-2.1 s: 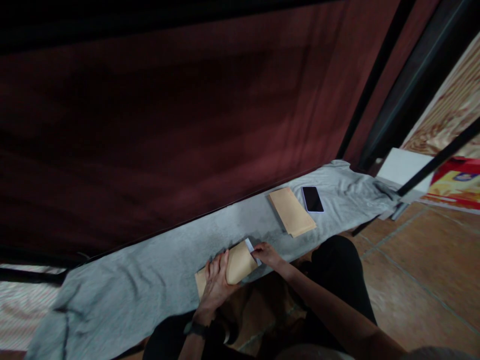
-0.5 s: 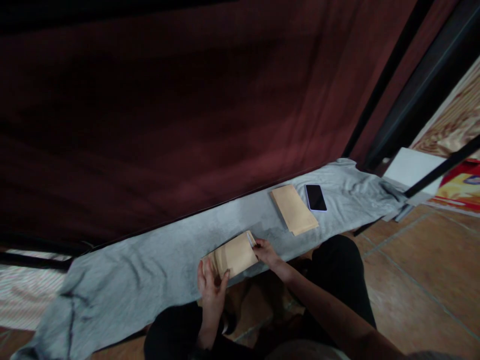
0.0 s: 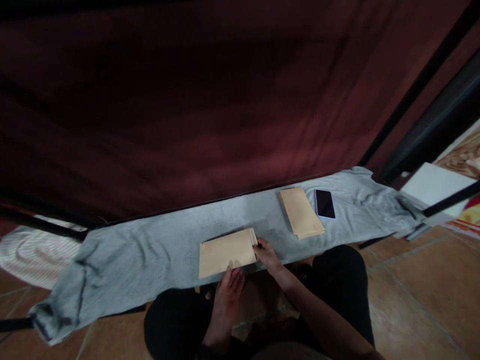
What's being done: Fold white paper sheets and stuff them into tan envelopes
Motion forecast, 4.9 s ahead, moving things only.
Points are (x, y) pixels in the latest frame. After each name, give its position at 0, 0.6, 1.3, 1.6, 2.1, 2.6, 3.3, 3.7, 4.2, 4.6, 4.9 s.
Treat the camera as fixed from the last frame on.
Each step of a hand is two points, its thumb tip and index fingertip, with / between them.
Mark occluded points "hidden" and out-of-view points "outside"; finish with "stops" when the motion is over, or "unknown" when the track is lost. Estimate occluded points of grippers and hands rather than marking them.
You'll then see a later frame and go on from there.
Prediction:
tan envelope: (227, 253) (234, 236) (242, 231) stops
left hand: (234, 269)/(238, 265) (237, 248)/(233, 247) (247, 251)/(236, 241) (247, 251)/(235, 240) (245, 243)/(242, 232) (247, 216)/(244, 207) (255, 247)/(254, 231) (258, 263)/(255, 245) (249, 262)/(252, 253) (248, 258)/(251, 252) (247, 267)/(251, 254)
right hand: (251, 247)/(251, 248) (251, 246)/(251, 244) (257, 248)/(259, 248) (260, 243)/(254, 234) (257, 265)/(247, 252) (256, 266)/(245, 250) (258, 267)/(249, 254) (260, 249)/(251, 241) (259, 251)/(251, 246) (259, 259)/(249, 252) (263, 269)/(252, 254)

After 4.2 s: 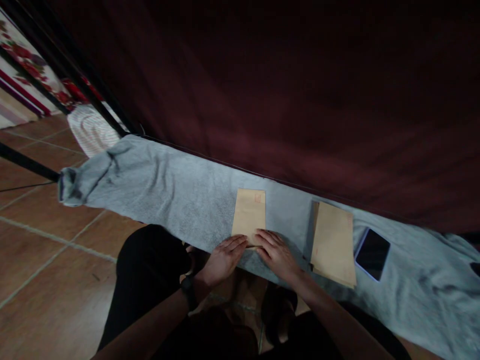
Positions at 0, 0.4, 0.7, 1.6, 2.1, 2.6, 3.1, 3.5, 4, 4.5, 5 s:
tan envelope: (249, 217) (249, 217) (249, 217) (250, 216) (260, 205) (256, 216) (253, 216) (254, 214) (255, 215) stops
left hand: (242, 253)/(250, 246) (243, 248)/(249, 244) (236, 255)/(248, 246) (241, 237)/(236, 221) (277, 238)/(280, 219) (269, 247)/(275, 235) (266, 228)/(271, 217) (258, 245)/(270, 231) (265, 234)/(272, 220) (261, 205)/(260, 192) (259, 217)/(265, 205)
right hand: (259, 250)/(253, 237) (254, 257)/(247, 242) (252, 269)/(249, 247) (251, 253)/(253, 245) (272, 234)/(265, 238) (270, 239)/(267, 250) (269, 249)/(270, 233) (275, 245)/(265, 233) (261, 252)/(263, 236) (256, 260)/(257, 239) (262, 252)/(263, 236)

